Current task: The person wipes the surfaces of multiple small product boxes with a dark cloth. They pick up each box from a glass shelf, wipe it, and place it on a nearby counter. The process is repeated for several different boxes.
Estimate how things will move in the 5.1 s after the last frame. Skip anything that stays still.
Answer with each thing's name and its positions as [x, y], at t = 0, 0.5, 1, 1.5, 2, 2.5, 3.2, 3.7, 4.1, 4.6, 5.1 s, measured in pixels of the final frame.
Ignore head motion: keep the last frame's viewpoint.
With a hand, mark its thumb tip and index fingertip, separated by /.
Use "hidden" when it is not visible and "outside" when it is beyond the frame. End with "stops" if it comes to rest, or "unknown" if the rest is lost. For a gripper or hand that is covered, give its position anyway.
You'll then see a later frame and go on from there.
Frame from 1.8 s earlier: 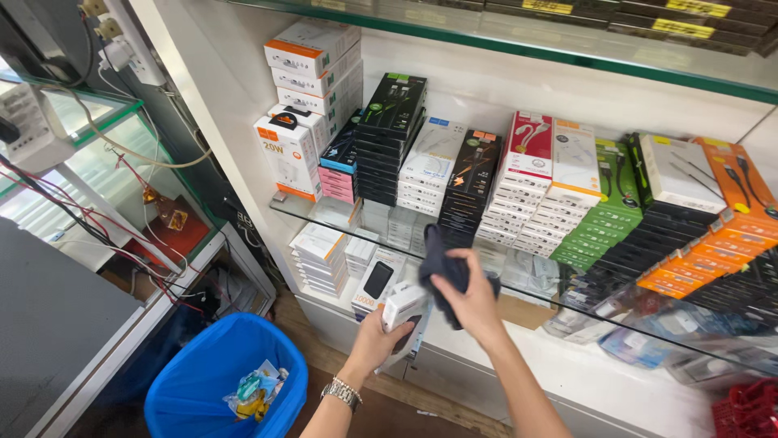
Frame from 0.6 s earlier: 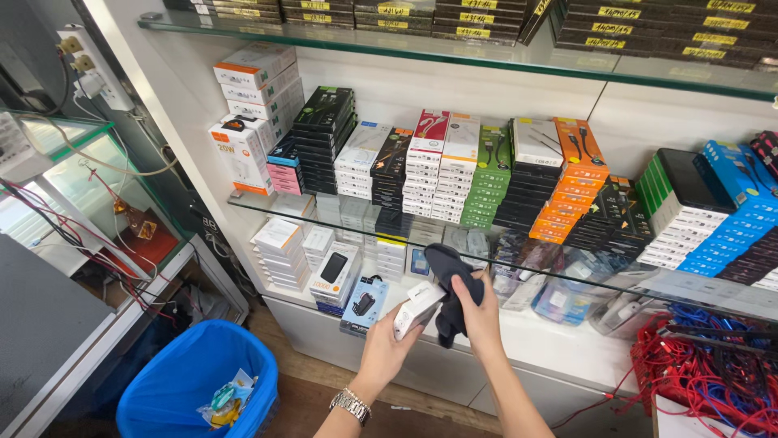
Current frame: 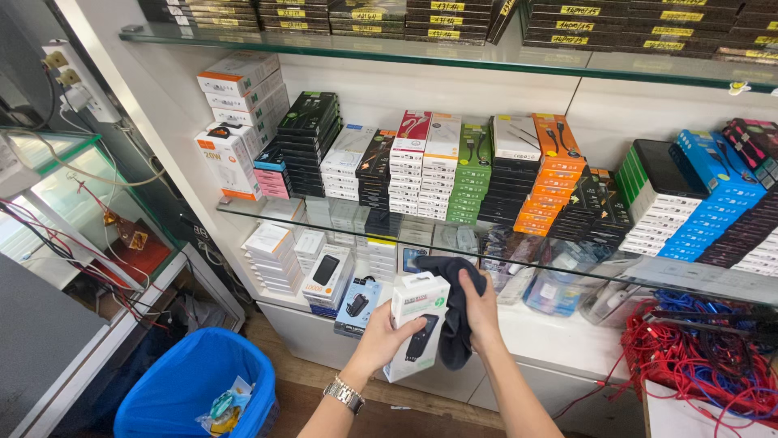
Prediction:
dark cloth: [457, 304] [460, 294] [463, 306] [485, 297] [468, 268] [484, 306] [498, 309] [446, 310] [397, 313] [372, 281] [365, 225]
white and green power bank box: [416, 326] [407, 286] [408, 289] [434, 297] [458, 324] [461, 326] [463, 324] [414, 294] [362, 277] [314, 282] [309, 263]
left hand: [425, 319]/[424, 302] [378, 257]/[393, 257] [376, 265]/[391, 267] [409, 263]/[424, 268] [451, 267]/[462, 272] [477, 297]/[434, 278] [428, 279]/[459, 292] [410, 279]/[389, 276] [364, 273]/[390, 281] [282, 255]/[316, 249] [278, 246]/[304, 246]
right hand: [461, 269]/[460, 269] [451, 295]/[465, 282] [462, 300]/[479, 287] [485, 288]/[494, 276] [475, 281]/[495, 257] [485, 284]/[481, 276] [506, 294]/[489, 288] [438, 325]/[458, 301] [392, 350]/[409, 309] [365, 273]/[363, 242] [337, 214]/[340, 203]

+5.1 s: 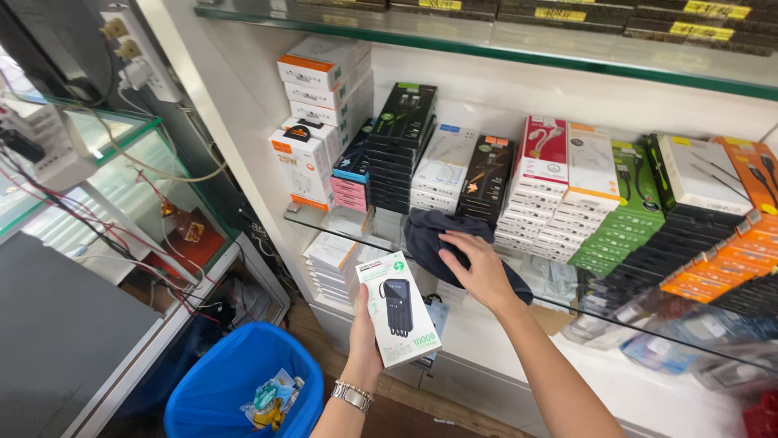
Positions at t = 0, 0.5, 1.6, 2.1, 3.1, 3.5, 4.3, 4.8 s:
white and green power bank box: [397, 308] [488, 351] outside outside hidden hidden hidden hidden
light blue power bank box: [435, 322] [435, 322] [435, 322] [435, 322] [435, 322] [435, 322] [429, 329] [431, 341]
left hand: [362, 286]/[390, 283] [455, 324]/[471, 325] outside outside outside [452, 367]/[456, 358] [410, 340]/[405, 341] [414, 316]/[416, 316]
right hand: [441, 257]/[444, 241] [518, 343]/[502, 333] outside outside outside [476, 376]/[475, 365] [437, 348]/[444, 350] [456, 354]/[454, 349]

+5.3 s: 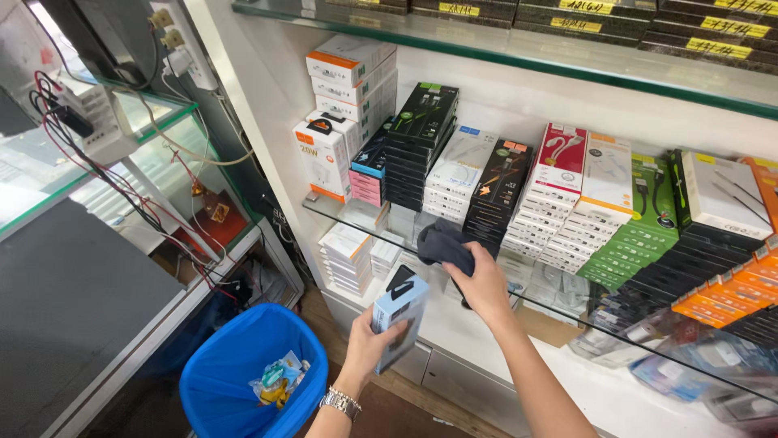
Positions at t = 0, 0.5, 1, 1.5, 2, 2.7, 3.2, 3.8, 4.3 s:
dark cloth: [446, 248] [436, 301] [461, 331] [478, 315] [486, 329] [494, 319] [457, 373] [486, 302] [486, 314]
light blue power bank box: [400, 315] [419, 339] [428, 377] [416, 356] [422, 369] [451, 361] [427, 351] [464, 388] [450, 379]
left hand: [403, 327]/[398, 310] [430, 353]/[429, 334] [465, 392]/[473, 355] [452, 379]/[462, 346] [454, 367]/[452, 327] [438, 325]/[434, 316] [397, 312]/[407, 307] [465, 342]/[466, 325] [449, 336]/[445, 315]
right hand: [443, 270]/[457, 251] [448, 308]/[467, 298] [479, 342]/[497, 328] [481, 342]/[494, 332] [497, 338]/[503, 321] [497, 355]/[502, 332] [473, 399]/[482, 373] [482, 323]/[477, 313] [453, 343]/[470, 319]

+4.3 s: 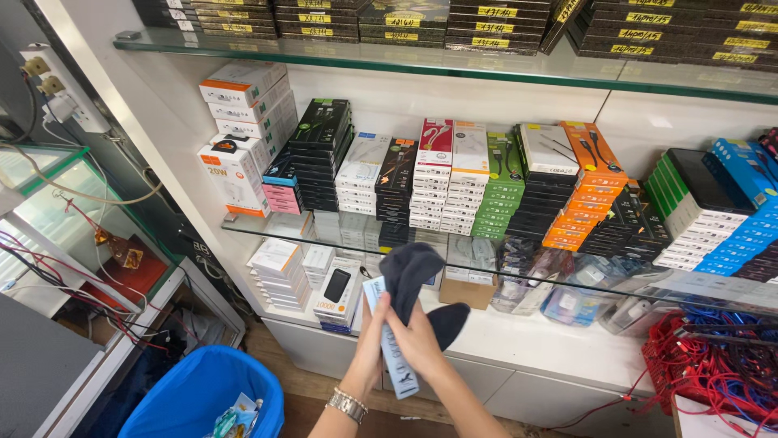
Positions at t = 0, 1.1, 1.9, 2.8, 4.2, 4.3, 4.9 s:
dark cloth: [413, 277] [365, 235] [382, 237] stops
light blue power bank box: [390, 337] [338, 286] [484, 350] outside outside outside hidden
left hand: [383, 299]/[380, 286] [308, 272]/[329, 267] [463, 323]/[457, 313] outside outside outside [348, 339]/[347, 330]
right hand: [387, 305]/[402, 285] [366, 236]/[370, 231] [512, 348]/[512, 336] outside outside outside [377, 339]/[378, 333]

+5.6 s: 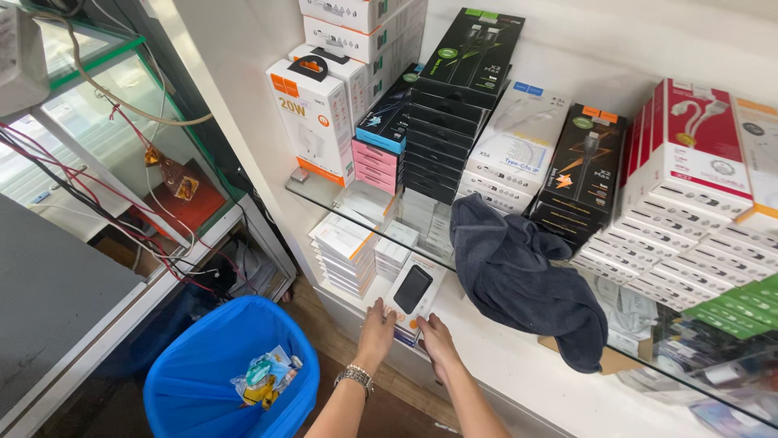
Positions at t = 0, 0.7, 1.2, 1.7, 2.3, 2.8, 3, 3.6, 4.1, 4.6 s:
dark cloth: [525, 277] [525, 277] [419, 357] [521, 420] outside outside outside outside outside outside
white and orange power bank box: [411, 291] [409, 338] [388, 358] outside outside outside outside outside outside outside
left hand: [394, 310]/[379, 296] [401, 310]/[406, 300] [397, 367]/[396, 353] outside outside outside outside outside outside outside
right hand: [419, 317]/[429, 313] [472, 330]/[475, 321] [420, 370]/[444, 334] [551, 424]/[567, 410] outside outside outside outside outside outside

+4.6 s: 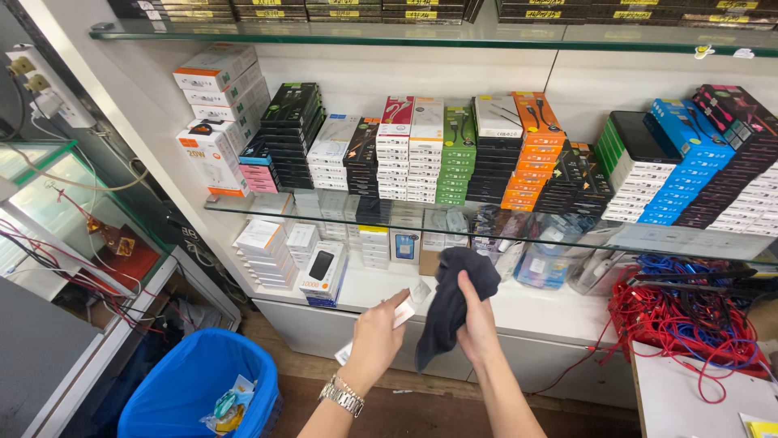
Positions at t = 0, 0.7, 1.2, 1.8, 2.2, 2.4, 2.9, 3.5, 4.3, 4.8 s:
dark cloth: [455, 296] [423, 307] [410, 306] [434, 317] [408, 287] [381, 232] [359, 207] [367, 203] stops
white and orange power bank box: [389, 320] [359, 325] [393, 303] [394, 330] [369, 312] [362, 295] [348, 256] [358, 238] [566, 394] outside
left hand: [401, 321]/[406, 289] [389, 331]/[395, 295] [402, 318]/[397, 303] [383, 301]/[387, 294] [345, 281]/[356, 281] [338, 263]/[350, 264] [334, 225]/[344, 229] [343, 209]/[345, 209] [541, 365]/[535, 347] outside/[694, 437]
right hand: [460, 272]/[453, 259] [419, 284]/[431, 270] [417, 272]/[412, 269] [428, 276]/[420, 293] [416, 279]/[405, 261] [402, 220]/[391, 205] [387, 194]/[389, 194] [408, 213]/[407, 215] [591, 378]/[586, 359] outside

